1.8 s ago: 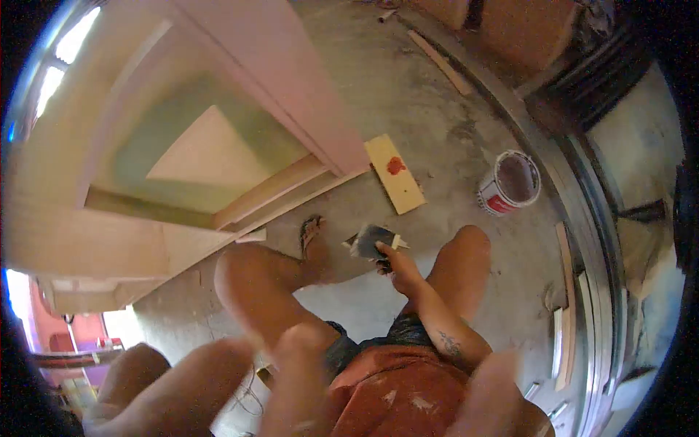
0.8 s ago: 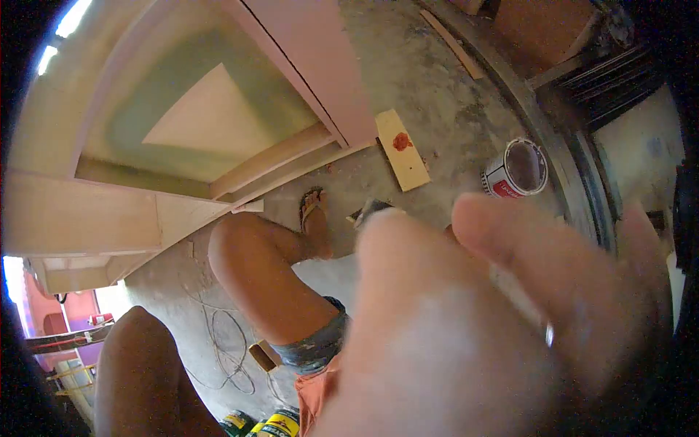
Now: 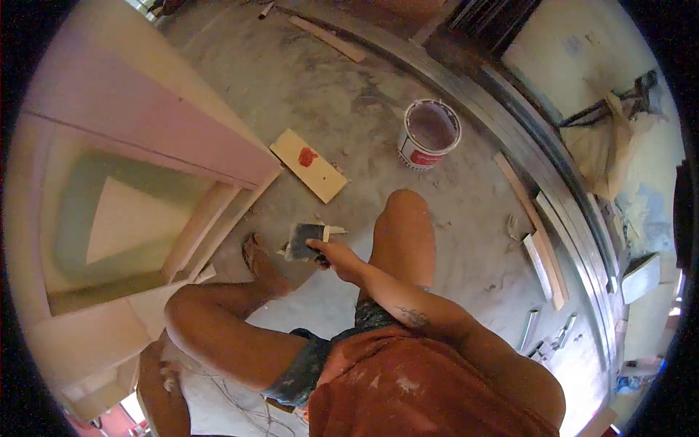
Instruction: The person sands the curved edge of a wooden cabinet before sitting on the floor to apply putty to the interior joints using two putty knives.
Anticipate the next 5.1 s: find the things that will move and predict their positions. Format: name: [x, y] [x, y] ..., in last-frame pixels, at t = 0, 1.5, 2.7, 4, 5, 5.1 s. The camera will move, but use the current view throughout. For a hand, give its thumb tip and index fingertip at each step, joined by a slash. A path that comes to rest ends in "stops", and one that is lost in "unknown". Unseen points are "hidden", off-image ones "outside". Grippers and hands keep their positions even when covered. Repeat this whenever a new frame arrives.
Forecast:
wide steel putty knife: [291, 247] [332, 261] [336, 262] [315, 237] [299, 293] [322, 294]
dark-bladed putty knife: [309, 240] [430, 116] [429, 121] [354, 249] [360, 298] [360, 307]
left hand: [177, 374]/[163, 352] [304, 262]/[309, 256] [309, 261]/[317, 254] [293, 227]/[317, 211] [277, 287]/[300, 274] [290, 290]/[309, 277]
right hand: [309, 241]/[312, 252] [438, 121]/[441, 116] [439, 129]/[437, 113] [384, 294]/[356, 270] [364, 306]/[349, 294] [354, 330]/[347, 312]

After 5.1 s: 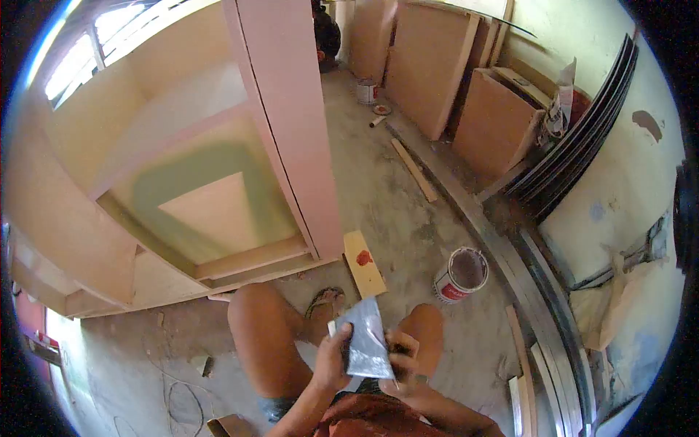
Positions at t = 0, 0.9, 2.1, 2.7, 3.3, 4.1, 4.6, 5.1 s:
wide steel putty knife: [365, 340] [342, 331] [296, 298] [308, 293] [277, 331] [278, 328] [292, 308] [300, 293]
dark-bladed putty knife: [393, 352] [401, 324] [338, 263] [357, 269] [365, 272] [365, 272] [346, 279] [349, 268]
left hand: [346, 327]/[360, 326] [319, 323]/[329, 323] [278, 290]/[283, 290] [290, 268]/[306, 272] [265, 313]/[276, 317] [265, 311]/[275, 314] [277, 292]/[286, 292] [287, 275]/[300, 275]
right hand: [379, 369]/[385, 351] [380, 333]/[386, 331] [342, 277]/[351, 273] [332, 293]/[332, 272] [367, 284]/[368, 266] [363, 280]/[364, 269] [340, 284]/[338, 262] [366, 288]/[340, 274]

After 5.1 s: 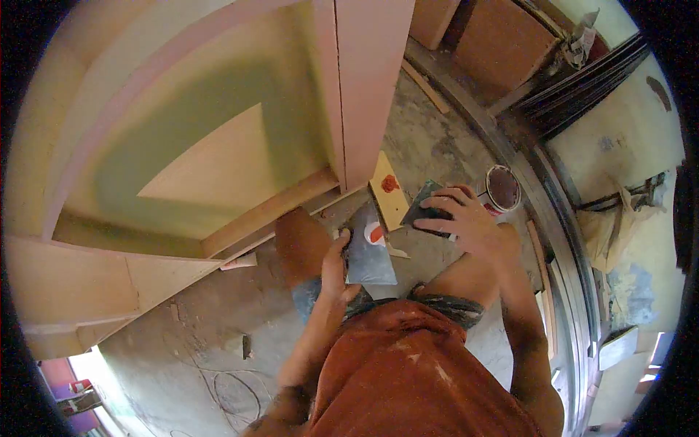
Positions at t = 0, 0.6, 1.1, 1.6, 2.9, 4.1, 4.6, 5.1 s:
wide steel putty knife: [368, 249] [388, 243] [388, 238] [377, 235] [368, 235] [410, 249] [405, 246] [401, 228]
dark-bladed putty knife: [428, 209] [432, 197] [421, 208] [418, 207] [411, 220] [456, 201] [445, 206] [447, 218]
left hand: [348, 231]/[360, 225] [372, 240]/[364, 253] [359, 215]/[374, 214] [354, 224]/[360, 240] [356, 223]/[357, 243] [390, 248]/[382, 252] [375, 214]/[390, 216] [380, 211]/[381, 233]
right hand: [450, 229]/[422, 219] [451, 201]/[454, 193] [420, 226]/[425, 208] [443, 245]/[425, 235] [430, 254]/[411, 237] [468, 215]/[469, 202] [446, 245]/[452, 213] [466, 257]/[449, 240]

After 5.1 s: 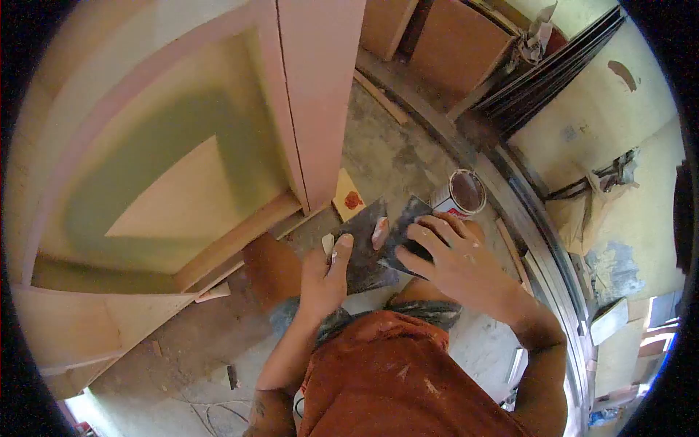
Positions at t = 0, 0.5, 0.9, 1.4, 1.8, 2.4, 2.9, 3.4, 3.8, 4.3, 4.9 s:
wide steel putty knife: [364, 249] [354, 249] [355, 244] [357, 240] [372, 267] [355, 270] [332, 265] [328, 264] [334, 275] [329, 252] [337, 265]
dark-bladed putty knife: [408, 235] [398, 231] [393, 244] [449, 214] [412, 217] [406, 230] [378, 250] [374, 246] [371, 274] [407, 253] [384, 304]
left hand: [340, 235]/[345, 255] [342, 237]/[339, 257] [328, 223]/[344, 223] [320, 235]/[331, 230] [356, 266]/[348, 270] [316, 257]/[333, 262] [313, 256]/[317, 274] [308, 257]/[309, 273] [304, 258]/[319, 258] [301, 254]/[307, 257] [313, 260]/[334, 254]
right hand: [433, 271]/[412, 257] [418, 266]/[397, 251] [412, 276]/[393, 253] [445, 235]/[452, 211] [424, 237]/[425, 221] [400, 252]/[393, 229] [404, 272]/[375, 263] [400, 273]/[366, 261] [388, 295]/[368, 276] [422, 248]/[416, 242] [392, 304]/[391, 282]

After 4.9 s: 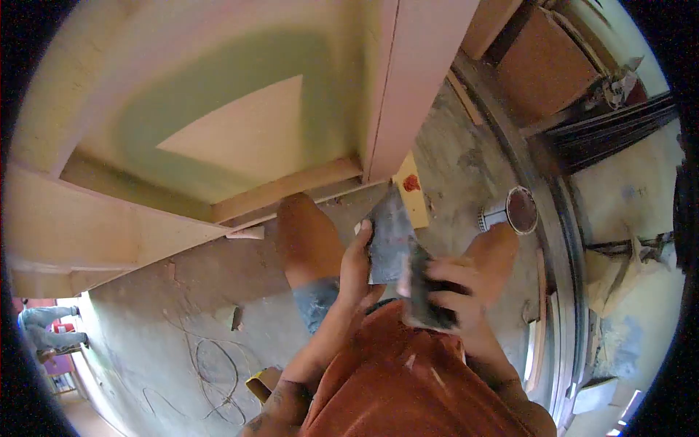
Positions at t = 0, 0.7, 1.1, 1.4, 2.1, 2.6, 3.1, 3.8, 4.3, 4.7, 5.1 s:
wide steel putty knife: [389, 238] [391, 237] [391, 243] [385, 239] [401, 225] [399, 247] [378, 241] [379, 236] [387, 236] [409, 251] [402, 245]
dark-bladed putty knife: [426, 290] [430, 232] [436, 235] [424, 258] [438, 237] [429, 262] [425, 231] [424, 232] [477, 224] [456, 220] [432, 257]
left hand: [367, 225]/[389, 227] [373, 224]/[378, 243] [374, 224]/[376, 242] [364, 219]/[380, 223] [391, 238]/[386, 248] [376, 227]/[392, 229] [359, 226]/[359, 244] [368, 224]/[366, 229] [357, 219]/[363, 221] [395, 245]/[385, 250] [375, 222]/[389, 222]
right hand: [432, 293]/[441, 269] [451, 272]/[439, 258] [448, 267]/[433, 250] [421, 288]/[419, 267] [449, 240]/[451, 229] [421, 276]/[426, 249] [444, 262]/[421, 245] [437, 265]/[423, 242] [473, 231]/[478, 219] [465, 226]/[459, 223] [416, 261]/[426, 243]

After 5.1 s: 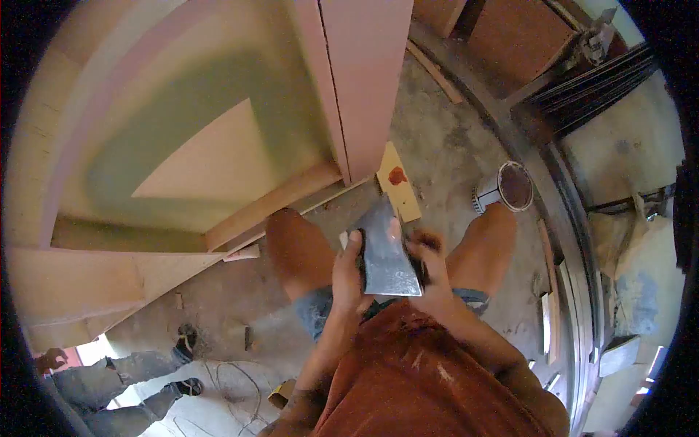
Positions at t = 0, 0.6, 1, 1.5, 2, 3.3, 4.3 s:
wide steel putty knife: [386, 251] [360, 255] [355, 257] [355, 233] [373, 251] [401, 264] [393, 259]
dark-bladed putty knife: [418, 260] [389, 233] [405, 256] [441, 235] [464, 212] [436, 209] [468, 192]
left hand: [353, 233]/[369, 229] [342, 243]/[343, 256] [327, 240]/[342, 250] [322, 235]/[326, 232] [351, 244]/[358, 246] [367, 247]/[374, 244] [372, 260]/[370, 255]
right hand: [403, 266]/[409, 248] [418, 262]/[393, 247] [412, 278]/[390, 260] [449, 239]/[452, 221] [456, 232]/[472, 213] [449, 218]/[431, 216] [460, 227]/[479, 208]

